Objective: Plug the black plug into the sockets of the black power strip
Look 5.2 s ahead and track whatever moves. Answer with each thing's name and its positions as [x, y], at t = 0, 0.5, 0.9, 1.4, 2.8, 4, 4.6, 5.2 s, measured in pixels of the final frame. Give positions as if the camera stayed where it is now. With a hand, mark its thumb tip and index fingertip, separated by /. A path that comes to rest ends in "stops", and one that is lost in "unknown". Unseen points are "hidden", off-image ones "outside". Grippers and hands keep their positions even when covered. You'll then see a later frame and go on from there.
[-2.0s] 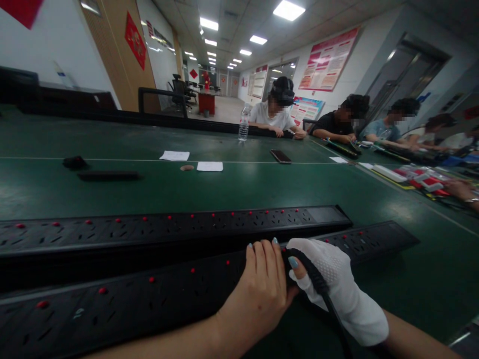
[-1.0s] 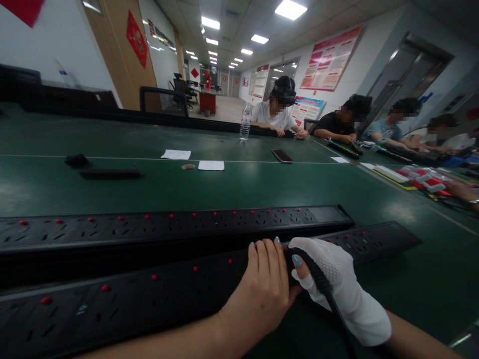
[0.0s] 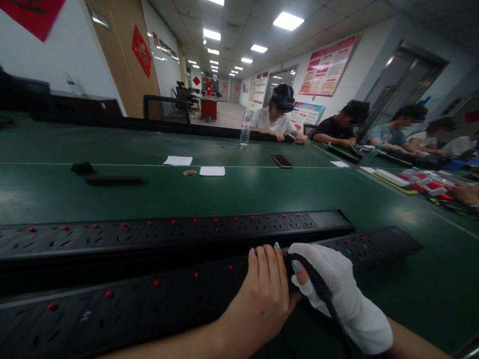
black plug with cord: [303, 266] [305, 264] [307, 264] [325, 249] [276, 272] [283, 277] [305, 275] [307, 270]
long black power strip: [254, 279] [255, 276] [255, 277] [253, 277] [250, 280] [267, 278] [280, 279] [290, 276]
left hand: [297, 288]/[281, 250] [295, 288]/[282, 250] [296, 289]/[282, 249] [290, 291]/[260, 258] [271, 288]/[245, 271] [258, 300]/[230, 254] [280, 295]/[260, 251] [281, 300]/[269, 257]
right hand: [298, 263]/[294, 254] [297, 260]/[295, 257] [302, 262]/[295, 250] [336, 253]/[318, 244] [264, 267]/[270, 263] [273, 271]/[273, 260] [300, 266]/[296, 256] [298, 268]/[297, 259]

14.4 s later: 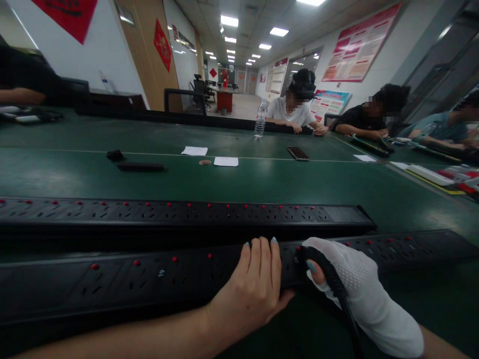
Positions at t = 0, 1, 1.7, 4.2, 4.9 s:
black plug with cord: [317, 261] [316, 260] [312, 257] [319, 260] [329, 235]
long black power strip: [298, 264] [297, 264] [295, 263] [283, 268] [311, 261]
left hand: [291, 287]/[277, 243] [291, 288]/[277, 244] [291, 286]/[277, 242] [241, 294]/[217, 243] [278, 282]/[254, 238]
right hand: [314, 260]/[309, 246] [314, 259]/[310, 244] [314, 260]/[307, 245] [316, 234]/[298, 263] [336, 224]/[319, 231]

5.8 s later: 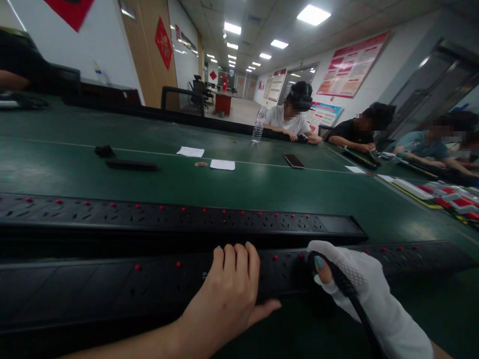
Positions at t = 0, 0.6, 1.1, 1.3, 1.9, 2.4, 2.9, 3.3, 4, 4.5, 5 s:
right hand: [321, 267]/[313, 250] [316, 271]/[309, 253] [314, 269]/[310, 252] [315, 271]/[310, 253] [315, 271]/[309, 257] [314, 269]/[310, 259] [313, 269]/[310, 258] [312, 267]/[310, 259] [315, 267]/[310, 259] [317, 269]/[311, 256] [317, 268]/[312, 254]

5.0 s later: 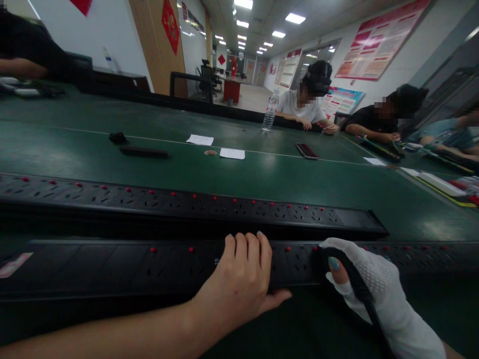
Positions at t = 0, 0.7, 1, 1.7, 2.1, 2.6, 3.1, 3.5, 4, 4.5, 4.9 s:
black plug with cord: [331, 260] hidden hidden [304, 251] [298, 263] [301, 262] [304, 265] stops
left hand: [288, 290]/[263, 235] [291, 289]/[263, 235] [290, 287]/[263, 235] [291, 289]/[263, 235] [290, 290]/[264, 235] [289, 289]/[264, 235] [286, 290]/[273, 237] stops

